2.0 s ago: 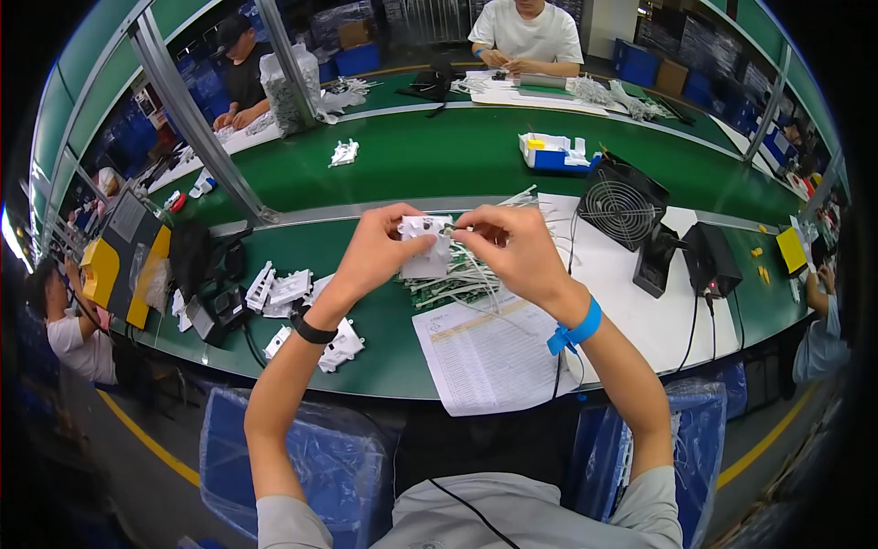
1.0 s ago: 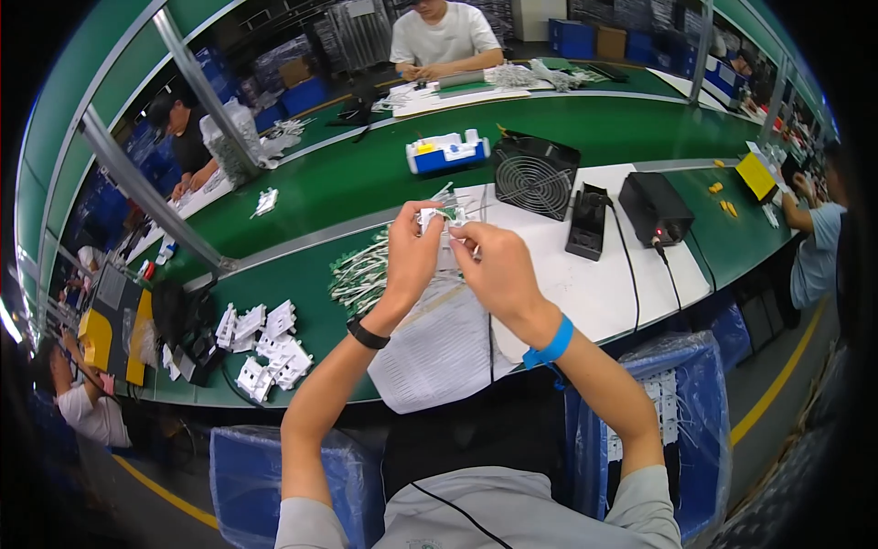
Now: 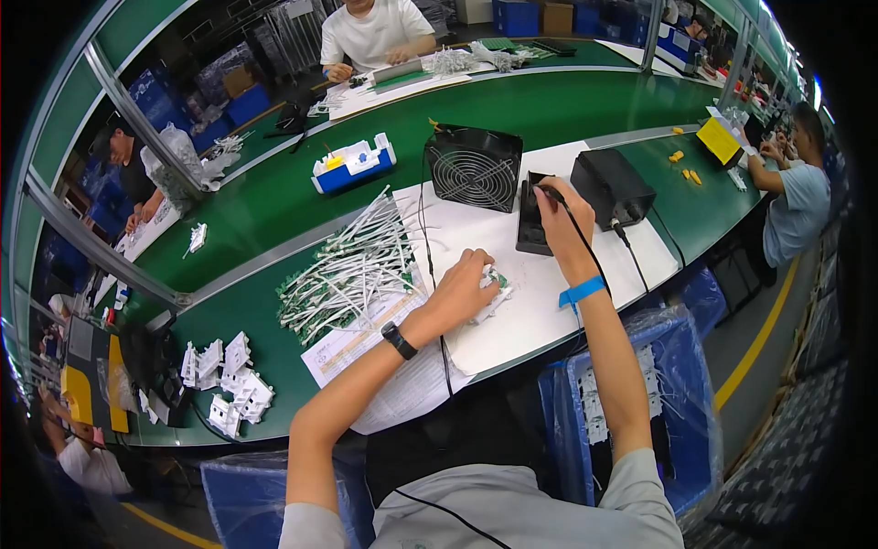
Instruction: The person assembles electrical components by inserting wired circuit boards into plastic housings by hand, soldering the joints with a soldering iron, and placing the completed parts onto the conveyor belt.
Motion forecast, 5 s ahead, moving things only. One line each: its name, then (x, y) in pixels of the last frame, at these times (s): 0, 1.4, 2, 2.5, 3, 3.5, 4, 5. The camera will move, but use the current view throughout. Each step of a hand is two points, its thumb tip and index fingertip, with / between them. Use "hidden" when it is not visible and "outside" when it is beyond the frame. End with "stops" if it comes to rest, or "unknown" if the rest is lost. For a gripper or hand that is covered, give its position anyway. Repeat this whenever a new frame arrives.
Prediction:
white plastic housing: (491, 294) (551, 278) (521, 283) (507, 278) (496, 276) stops
green circuit board with white wire: (498, 280) hidden (527, 271) (514, 265) (505, 268) stops
black soldering iron: (553, 194) (572, 194) (626, 226) (593, 234) (573, 250) stops
left hand: (495, 285)/(487, 263) (544, 275)/(554, 237) (506, 277)/(530, 238) (505, 296)/(513, 267) (483, 299)/(500, 276) (483, 298)/(500, 276) (483, 297)/(500, 277) (482, 298)/(502, 269)
right hand: (537, 188)/(545, 184) (557, 182)/(562, 188) (614, 219)/(615, 207) (583, 225)/(584, 225) (559, 244)/(563, 247) stops

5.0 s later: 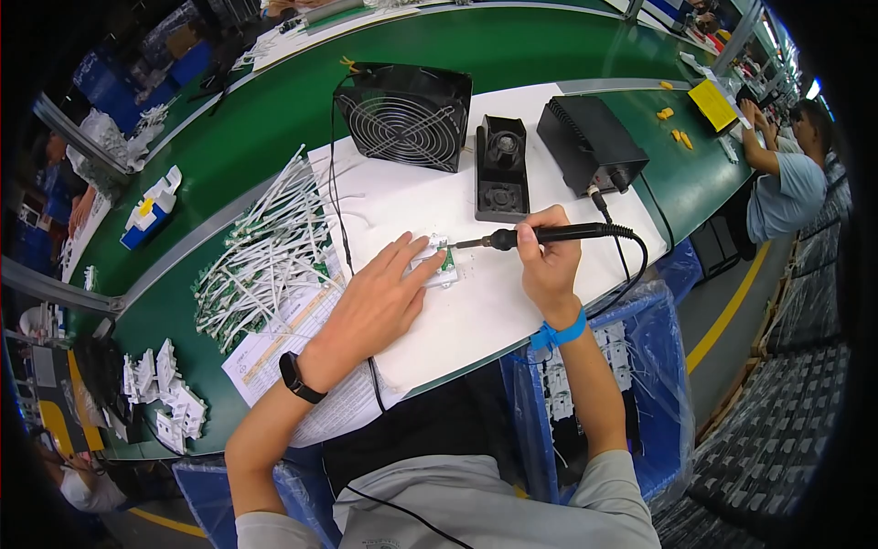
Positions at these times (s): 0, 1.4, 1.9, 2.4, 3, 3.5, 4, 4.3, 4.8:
white plastic housing: (435, 261) (425, 256) (426, 256) (425, 256) (428, 247) (443, 245) stops
green circuit board with white wire: (447, 257) (440, 254) (440, 254) (439, 253) (442, 237) (446, 226) stops
black soldering iron: (535, 236) (537, 245) (536, 246) (536, 248) (563, 237) (564, 232) (519, 241) stops
left hand: (417, 290)/(441, 252) (404, 280)/(435, 252) (405, 280)/(434, 251) (406, 279)/(433, 250) (424, 279)/(430, 247) (445, 283)/(439, 243) (459, 282)/(439, 249) stops
right hand: (515, 224)/(521, 229) (511, 237)/(518, 240) (513, 240)/(516, 242) (508, 239)/(514, 241) (538, 218)/(541, 223) (537, 202)/(541, 206) (499, 214)/(506, 221) stops

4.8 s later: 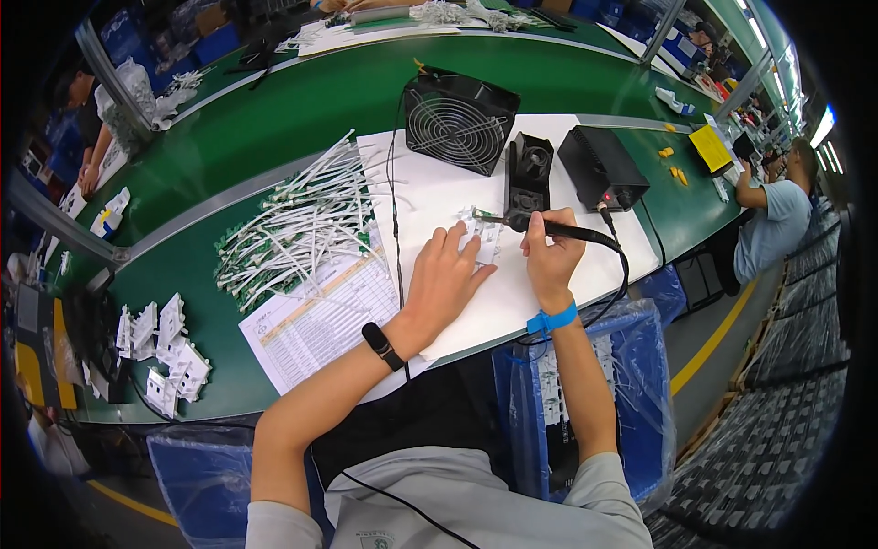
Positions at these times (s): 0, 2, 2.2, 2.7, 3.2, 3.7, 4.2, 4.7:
white plastic housing: (479, 236) (469, 233) (469, 235) (452, 248) (431, 263) (180, 165) (102, 235) (102, 235)
green circuit board with white wire: (480, 215) (475, 215) (472, 215) (456, 228) (436, 244) (138, 176) (79, 270) (79, 270)
black soldering iron: (551, 226) (569, 232) (605, 212) (561, 154) stops
right hand: (528, 213)/(533, 221) (555, 215)/(556, 223) (594, 193)/(594, 197) (539, 151)/(544, 155) (534, 158)/(546, 145) (511, 282)/(510, 271) (327, 271)/(327, 255) (259, 174)/(260, 167)

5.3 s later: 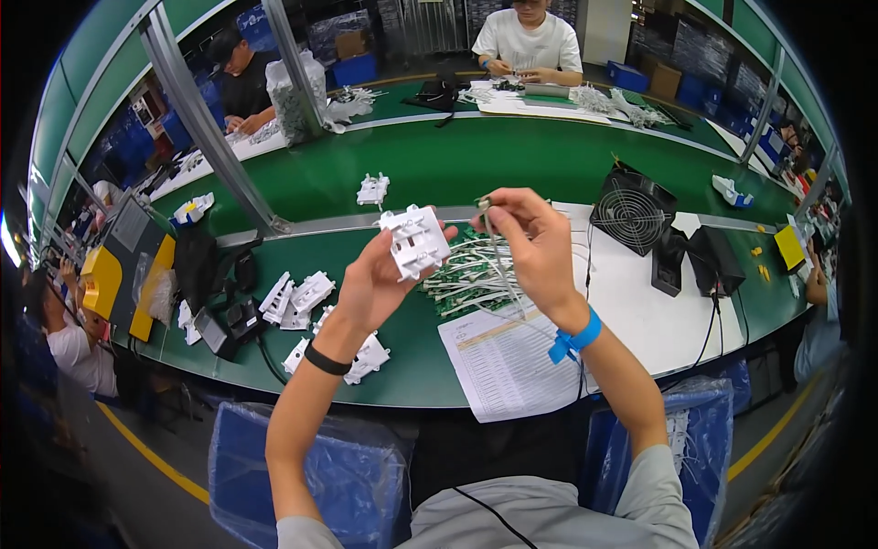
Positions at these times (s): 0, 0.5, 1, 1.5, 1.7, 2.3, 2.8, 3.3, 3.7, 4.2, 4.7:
black soldering iron: (690, 247) (690, 247) (690, 247) (690, 247) (690, 247) (690, 247) (690, 247) (719, 267) (719, 297) (681, 305) (673, 299)
white plastic housing: (416, 242) (464, 304) (479, 300) (484, 314) (478, 308) (499, 256) (592, 284) (615, 305) (626, 299) (620, 292) (623, 291)
green circuit board with white wire: (484, 206) (465, 269) (478, 270) (486, 281) (485, 284) (506, 240) (595, 278) (619, 302) (623, 297) stops
left hand: (380, 217)/(429, 210) (448, 237)/(499, 276) (468, 241)/(502, 270) (483, 255)/(510, 286) (470, 255)/(486, 295) (496, 229)/(493, 235) (593, 276)/(585, 255) (613, 304)/(613, 278) (615, 307)/(619, 287) (597, 313)/(614, 299) (598, 312)/(615, 298)
right hand: (491, 212)/(484, 200) (490, 266)/(479, 261) (495, 269)/(489, 265) (492, 276)/(491, 268) (496, 286)/(493, 281) (528, 268)/(523, 255) (655, 275)/(650, 296) (708, 251)/(706, 253) (713, 289)/(717, 280) (672, 293)/(674, 294) (661, 291)/(665, 293)

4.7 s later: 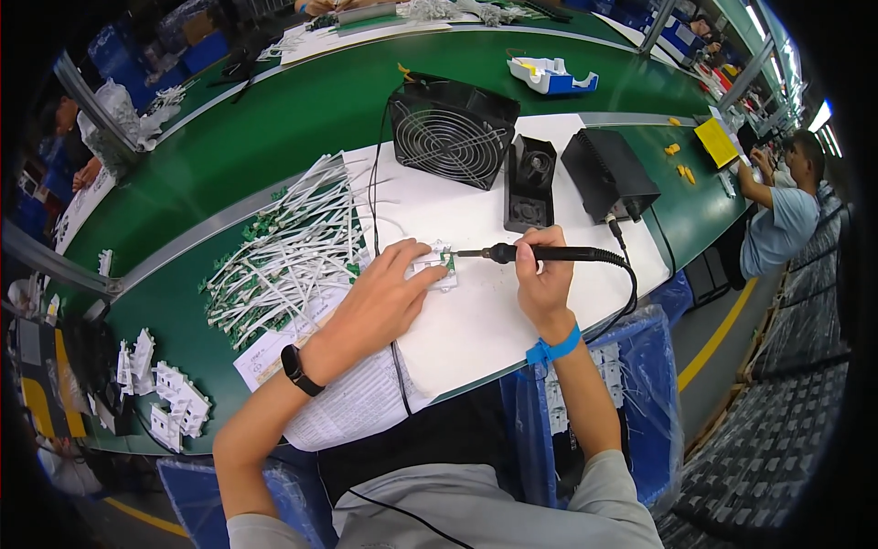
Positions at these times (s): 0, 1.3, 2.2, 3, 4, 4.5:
black soldering iron: (536, 253) (556, 260) (544, 269) (582, 261) (529, 270) (522, 275)
white plastic housing: (436, 268) (437, 268) (434, 268) (448, 260) (455, 257) (454, 255)
green circuit board with white wire: (449, 261) (448, 262) (447, 263) (455, 246) (461, 237) (461, 235)
left hand: (419, 293)/(440, 270) (421, 296)/(441, 262) (415, 293)/(442, 260) (453, 293)/(447, 265) (460, 295)/(455, 265) (461, 294)/(455, 265)
right hand: (513, 244)/(521, 246) (536, 246)/(544, 250) (511, 261)/(522, 262) (544, 242)/(552, 246) (505, 246)/(519, 253) (503, 251)/(517, 254)

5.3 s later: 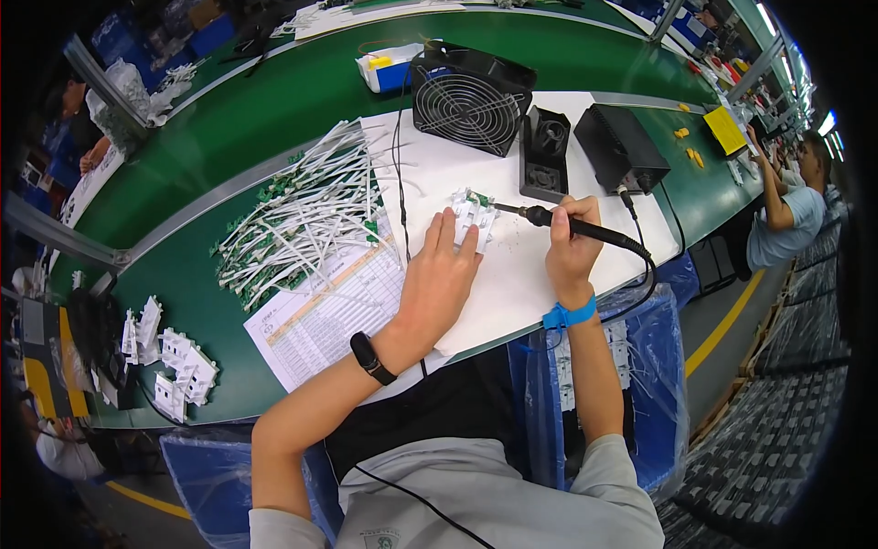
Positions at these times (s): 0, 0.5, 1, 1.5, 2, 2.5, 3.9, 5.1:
black soldering iron: (569, 224) (564, 221) (597, 220) (583, 136) (580, 153) (575, 134) stops
white plastic housing: (472, 218) (471, 218) (469, 218) (465, 221) (332, 248) (95, 238) stops
green circuit board with white wire: (480, 199) (480, 199) (477, 200) (477, 200) (429, 195) hidden (105, 238) (105, 238)
white plastic housing: (150, 318) (150, 318) (150, 318) (150, 318) (150, 318) (150, 318) (145, 231) (234, 230)
green circuit board with white wire: hidden hidden hidden hidden hidden hidden (175, 159) (257, 194)
left hand: (473, 256)/(470, 229) (475, 256)/(472, 228) (474, 256)/(470, 227) (483, 257)/(475, 228) (427, 228)/(420, 193) (192, 168)/(135, 164) (127, 234)/(172, 220) (241, 183)/(251, 179)
right hand: (551, 205)/(558, 215) (543, 206)/(551, 211) (583, 197)/(589, 205) (557, 124)/(565, 128) (554, 163)/(574, 151) (535, 254)/(531, 240) (174, 165)/(177, 164) (283, 218)/(284, 209)

